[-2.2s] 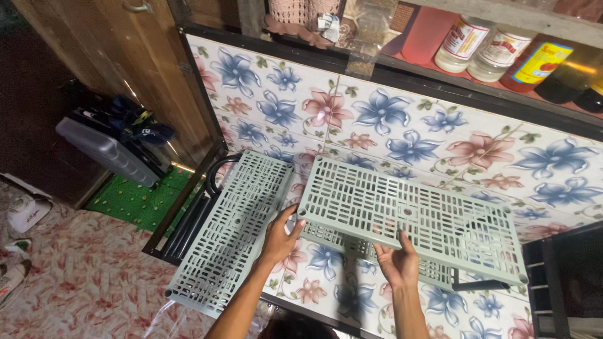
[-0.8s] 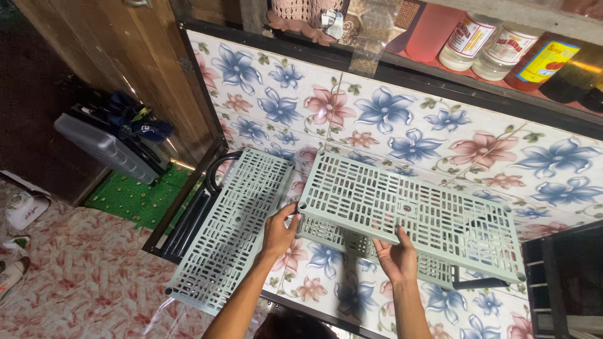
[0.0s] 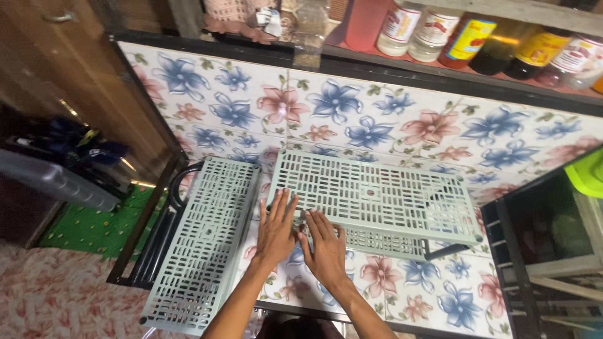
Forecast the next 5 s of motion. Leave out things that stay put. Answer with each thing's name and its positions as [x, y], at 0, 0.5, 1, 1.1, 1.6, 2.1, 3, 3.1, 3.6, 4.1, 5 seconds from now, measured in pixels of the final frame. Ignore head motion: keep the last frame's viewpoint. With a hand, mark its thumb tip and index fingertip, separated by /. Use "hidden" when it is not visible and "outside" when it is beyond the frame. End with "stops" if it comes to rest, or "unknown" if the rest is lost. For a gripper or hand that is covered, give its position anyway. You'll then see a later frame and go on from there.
left hand: [295, 233]/[294, 197] [298, 226]/[296, 198] [297, 228]/[297, 200] [296, 228]/[297, 201] [329, 236]/[315, 202] [345, 243]/[342, 208] [273, 224]/[273, 201] [271, 226]/[273, 200] [279, 209]/[274, 187] [286, 172]/[284, 152] [291, 170]/[285, 152]
right hand: [301, 235]/[308, 212] [389, 237]/[395, 217] [466, 255]/[470, 230] [466, 257]/[470, 234] [443, 252]/[471, 232] [355, 239]/[363, 215] [280, 221]/[279, 200] [280, 222]/[279, 200] [284, 203]/[286, 183] [288, 164]/[293, 150] [353, 173]/[353, 155]

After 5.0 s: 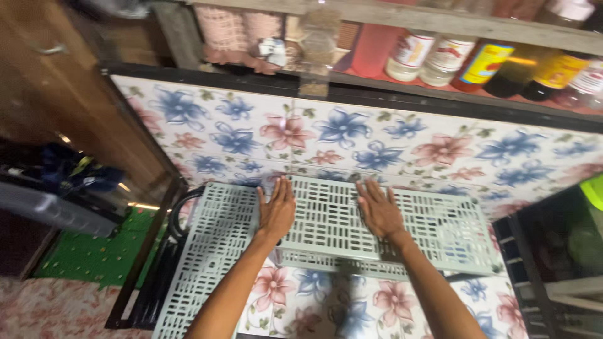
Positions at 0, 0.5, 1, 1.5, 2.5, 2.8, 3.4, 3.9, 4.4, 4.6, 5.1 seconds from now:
left hand: [295, 200]/[287, 181] [400, 216]/[388, 188] [471, 225]/[476, 202] [474, 228]/[478, 203] [490, 249]/[480, 221] [491, 250]/[482, 223] [380, 225]/[371, 201] [294, 222]/[282, 200] [266, 236]/[253, 217] [222, 257]/[219, 247] [139, 313]/[131, 313]
right hand: [361, 201]/[360, 182] [467, 217]/[477, 202] [482, 220]/[490, 204] [479, 221]/[487, 205] [513, 239]/[506, 231] [509, 239]/[501, 229] [497, 235]/[491, 223] [480, 234]/[485, 214] [326, 229]/[334, 206] [247, 248]/[248, 222] [174, 270]/[176, 249]

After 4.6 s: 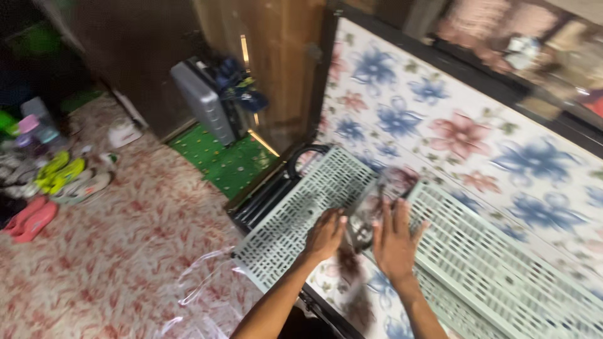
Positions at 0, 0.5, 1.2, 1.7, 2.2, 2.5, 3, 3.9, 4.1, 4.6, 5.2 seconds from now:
short black tube: hidden hidden [264, 209] [264, 208] [329, 172] [435, 220] [538, 295] outside outside outside outside
left hand: [343, 219]/[339, 209] [251, 222]/[242, 218] [257, 224]/[243, 219] [260, 217]/[244, 211] [316, 191]/[299, 177] [429, 239]/[412, 205] [526, 321]/[518, 266] outside outside outside outside
right hand: [376, 225]/[388, 203] [287, 205]/[293, 189] [277, 192]/[285, 181] [275, 189]/[282, 178] [347, 175]/[367, 164] [462, 243]/[482, 240] outside/[584, 334] outside outside outside outside

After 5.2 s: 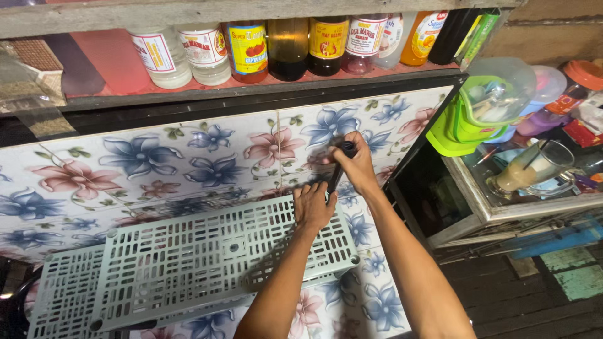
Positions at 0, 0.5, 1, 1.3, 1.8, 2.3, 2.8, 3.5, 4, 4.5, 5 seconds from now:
right hand: [332, 148]/[343, 147] [340, 133]/[336, 149] [322, 142]/[320, 148] [340, 131]/[334, 149] [325, 143]/[321, 149] [323, 144]/[323, 144] [330, 134]/[333, 152] [333, 149]/[329, 128] [331, 149]/[337, 125] [339, 148]/[355, 142] [344, 152]/[344, 136]

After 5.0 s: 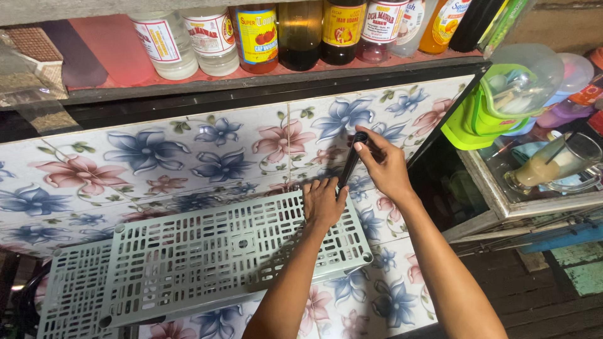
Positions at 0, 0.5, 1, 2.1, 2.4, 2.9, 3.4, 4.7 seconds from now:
right hand: [357, 146]/[357, 129] [349, 144]/[361, 131] [351, 144]/[365, 138] [352, 143]/[356, 126] [358, 144]/[358, 128] [351, 140]/[364, 127] [353, 140]/[369, 137] [360, 144]/[360, 127]

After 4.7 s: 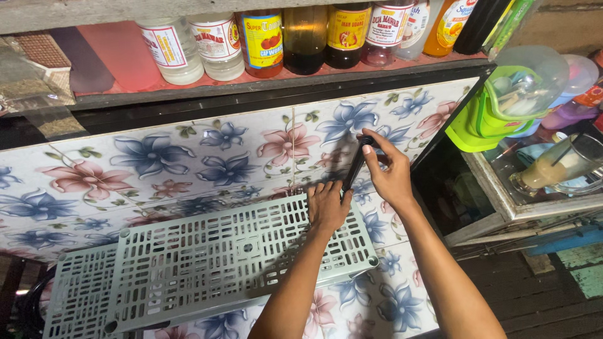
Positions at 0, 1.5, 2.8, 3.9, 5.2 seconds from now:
short black tube: hidden hidden hidden outside [71, 330]
left hand: [350, 192]/[341, 185] [347, 197]/[338, 183] [103, 299]/[92, 271] outside outside
right hand: [364, 147]/[364, 130] [353, 149]/[367, 147] [169, 247]/[186, 220] outside/[33, 324] [111, 324]/[122, 294]

